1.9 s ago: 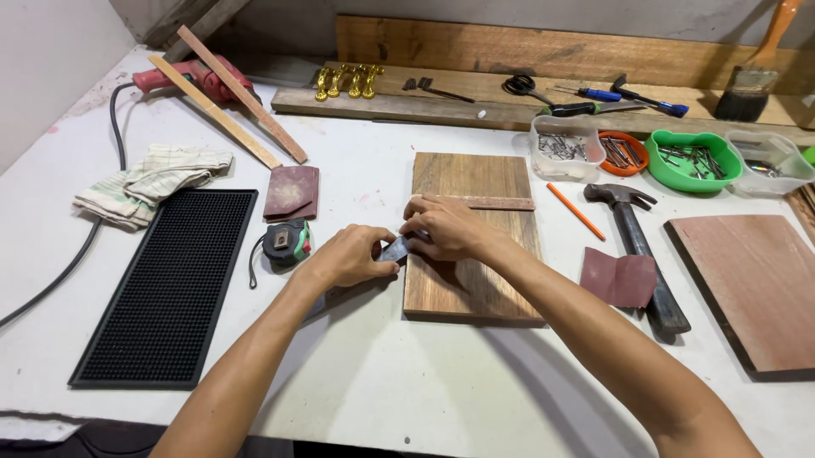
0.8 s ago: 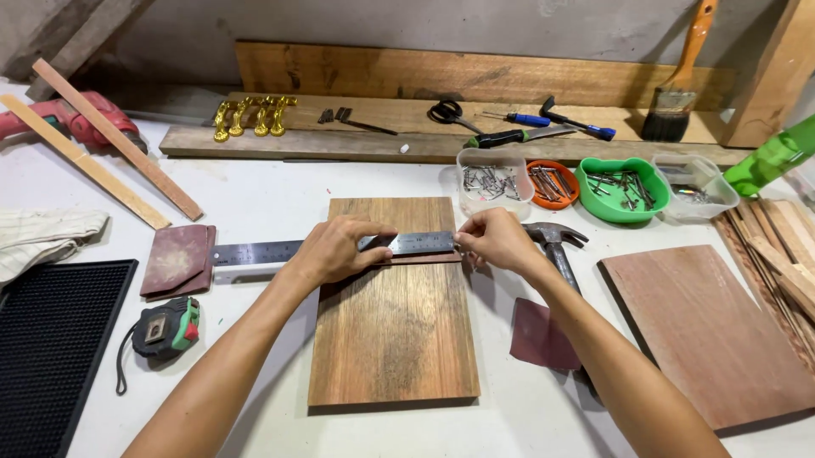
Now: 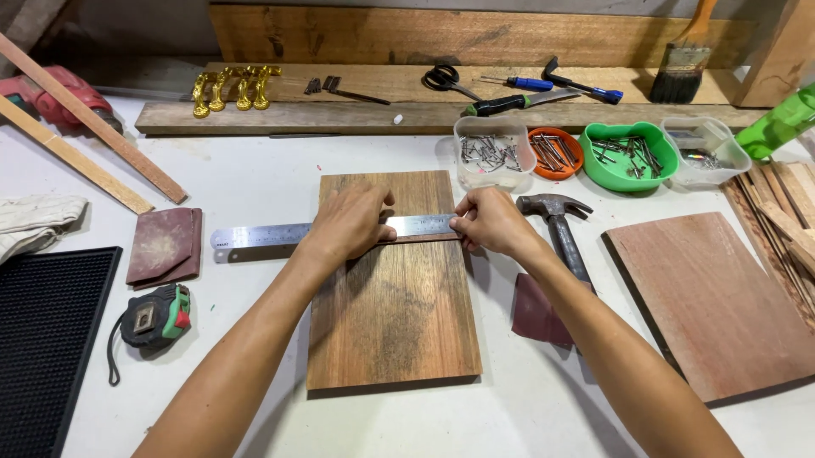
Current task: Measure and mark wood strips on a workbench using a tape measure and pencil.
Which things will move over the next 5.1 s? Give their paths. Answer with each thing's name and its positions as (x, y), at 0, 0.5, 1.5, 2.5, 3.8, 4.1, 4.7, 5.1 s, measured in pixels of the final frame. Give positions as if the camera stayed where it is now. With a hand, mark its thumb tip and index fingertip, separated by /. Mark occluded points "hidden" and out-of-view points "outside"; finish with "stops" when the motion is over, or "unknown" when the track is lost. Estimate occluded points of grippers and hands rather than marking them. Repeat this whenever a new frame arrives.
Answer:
orange pencil: hidden hidden (548, 204) (437, 201) (460, 207) stops
left hand: (397, 237)/(386, 208) (398, 231)/(394, 215) (524, 191)/(518, 196) (388, 258)/(381, 240) (376, 217)/(366, 234) (379, 218)/(365, 235) (377, 221)/(365, 236) (374, 233)/(375, 238)
right hand: (452, 220)/(459, 218) (461, 219)/(465, 216) (556, 215)/(559, 204) (415, 224)/(418, 217) (427, 214)/(435, 219) (422, 215)/(431, 220) (422, 217)/(430, 221) (423, 210)/(431, 213)

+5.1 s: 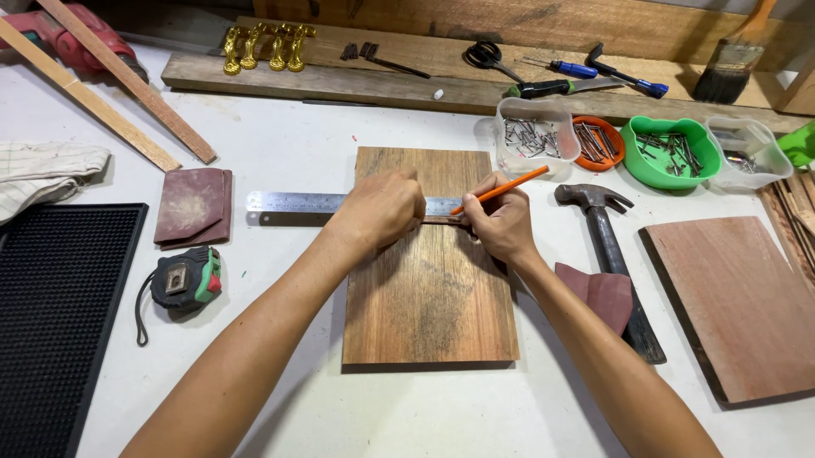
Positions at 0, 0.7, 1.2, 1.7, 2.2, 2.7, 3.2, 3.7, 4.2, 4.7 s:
steel ruler: (364, 204) (361, 186) (370, 181) (381, 192) (374, 192) stops
short thin wood strip: (423, 220) (423, 220) (422, 208) (433, 222) (426, 221) (434, 225) (422, 219) (426, 236) (427, 242) (431, 247)
orange pencil: (500, 190) (502, 185) (505, 188) (512, 225) (552, 262) stops
left hand: (413, 215)/(412, 220) (412, 192)/(417, 191) (412, 183)/(411, 177) (462, 223)/(458, 203) (557, 276)/(558, 261) (450, 238)/(448, 222) (434, 218)/(440, 212) (432, 246)/(436, 238) (430, 251)/(440, 236) (436, 252)/(429, 246)
right hand: (466, 195)/(474, 199) (473, 185)/(471, 187) (475, 189)/(469, 188) (502, 211)/(498, 193) (571, 260)/(556, 232) (485, 247)/(481, 225) (476, 225)/(464, 212) (472, 255)/(468, 244) (470, 252)/(469, 240) (470, 261)/(476, 249)

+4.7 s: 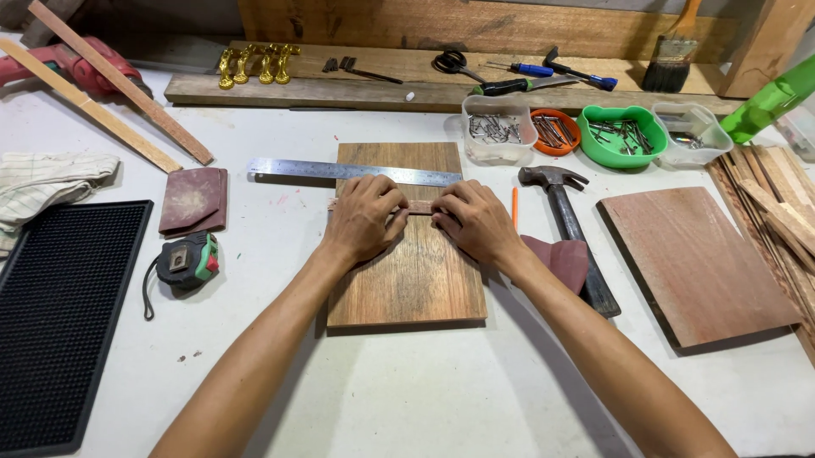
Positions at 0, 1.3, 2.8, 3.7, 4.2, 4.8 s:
orange pencil: (514, 221) (493, 158) (447, 158) (456, 184) (461, 197) (461, 197)
folded maroon sandpaper piece: (553, 265) (553, 265) (553, 265) (553, 265) (542, 258) (545, 200)
left hand: (405, 212)/(399, 208) (419, 218)/(418, 201) (401, 205)/(403, 198) (489, 230)/(486, 220) (529, 254)/(537, 224) (549, 186)/(545, 185)
right hand: (434, 219)/(439, 208) (470, 177)/(470, 172) (422, 176)/(428, 170) (530, 220)/(557, 220) (558, 249)/(572, 223) (569, 177)/(575, 161)

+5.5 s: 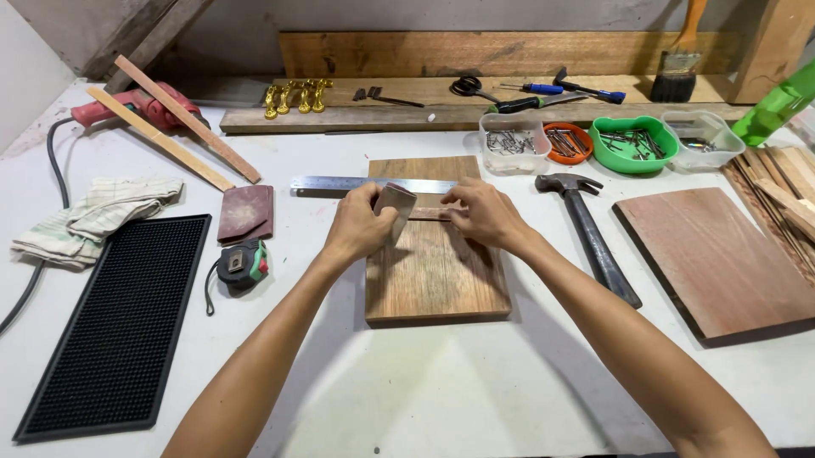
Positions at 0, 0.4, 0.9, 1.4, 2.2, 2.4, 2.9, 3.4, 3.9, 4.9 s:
short thin wood strip: (422, 214) (423, 220) (437, 231) (430, 237) (430, 246) (432, 244) stops
folded maroon sandpaper piece: (393, 210) (389, 217) (398, 219) (396, 219) (418, 207) (425, 240) (422, 194) (431, 232) (428, 226) (433, 244)
left hand: (389, 209)/(387, 205) (398, 209)/(391, 215) (404, 209)/(395, 216) (405, 216)/(397, 215) (431, 209)/(416, 212) (442, 240)/(423, 245) (435, 190)/(419, 193) (445, 231)/(428, 233) (442, 226)/(421, 229) (447, 244)/(427, 245)
right hand: (446, 213)/(447, 205) (444, 235)/(440, 218) (434, 248)/(442, 240) (434, 272)/(427, 213) (431, 277)/(433, 192) (435, 277)/(431, 197) (435, 273)/(442, 186) (437, 276)/(434, 206) (437, 276)/(443, 194) (439, 276)/(435, 205)

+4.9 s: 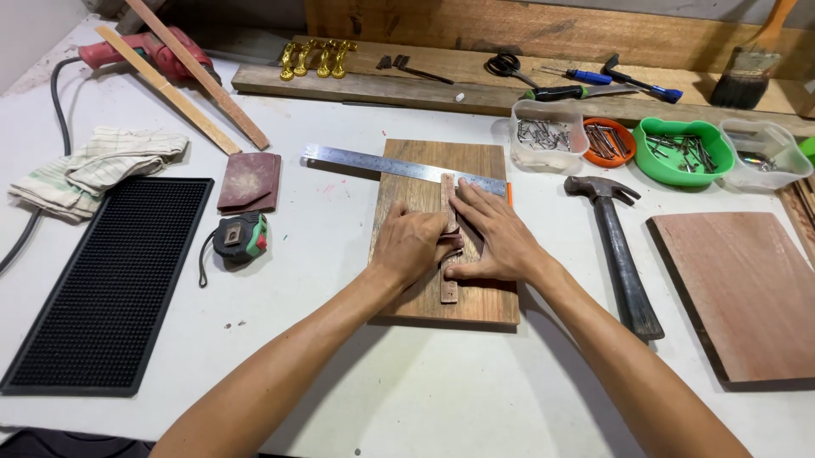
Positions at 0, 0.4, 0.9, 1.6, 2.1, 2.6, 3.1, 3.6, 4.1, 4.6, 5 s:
folded maroon sandpaper piece: (446, 239) (445, 181) (449, 188) (443, 250) (448, 200) (453, 225) (454, 222) (453, 180) (453, 240) (450, 249) (454, 194)
left hand: (461, 243)/(439, 240) (460, 180)/(437, 182) (464, 192)/(443, 196) (433, 247)/(447, 239) (439, 204)/(442, 205) (446, 231)/(453, 228) (445, 231)/(456, 222) (458, 184)/(456, 183) (448, 247)/(454, 242) (446, 253)/(450, 252) (445, 200)/(448, 202)
right hand: (447, 275)/(453, 197) (447, 274)/(468, 178) (447, 271)/(473, 179) (452, 276)/(460, 209) (451, 278)/(471, 189) (453, 282)/(466, 198) (455, 273)/(463, 202) (455, 267)/(475, 163) (456, 272)/(460, 179) (457, 277)/(462, 184) (455, 274)/(472, 171)

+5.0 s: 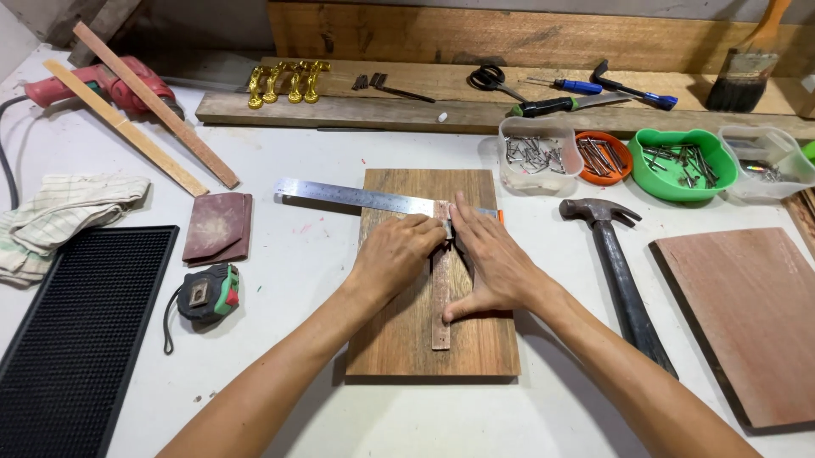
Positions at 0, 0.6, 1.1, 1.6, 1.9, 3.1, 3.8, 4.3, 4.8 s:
short thin wood strip: (441, 272) (442, 274) (438, 273) (440, 271) (442, 274) (446, 275) (446, 273) (438, 291) (446, 302)
folded maroon sandpaper piece: (439, 229) (442, 253) (440, 246) (438, 210) (442, 292) (446, 270) (438, 210) (424, 231) (460, 220)
left hand: (430, 237)/(434, 238) (434, 260)/(436, 257) (427, 255)/(435, 252) (437, 216)/(441, 217) (440, 301)/(440, 298) (441, 277)/(441, 277) (439, 214)/(438, 214) (430, 240)/(443, 234) (462, 219)/(471, 210)
right hand: (446, 323)/(458, 204) (445, 322)/(452, 212) (444, 319)/(454, 207) (443, 320)/(461, 200) (446, 321)/(451, 214) (449, 320)/(449, 218) (448, 321)/(462, 197) (441, 289)/(443, 219) (481, 285)/(498, 200)

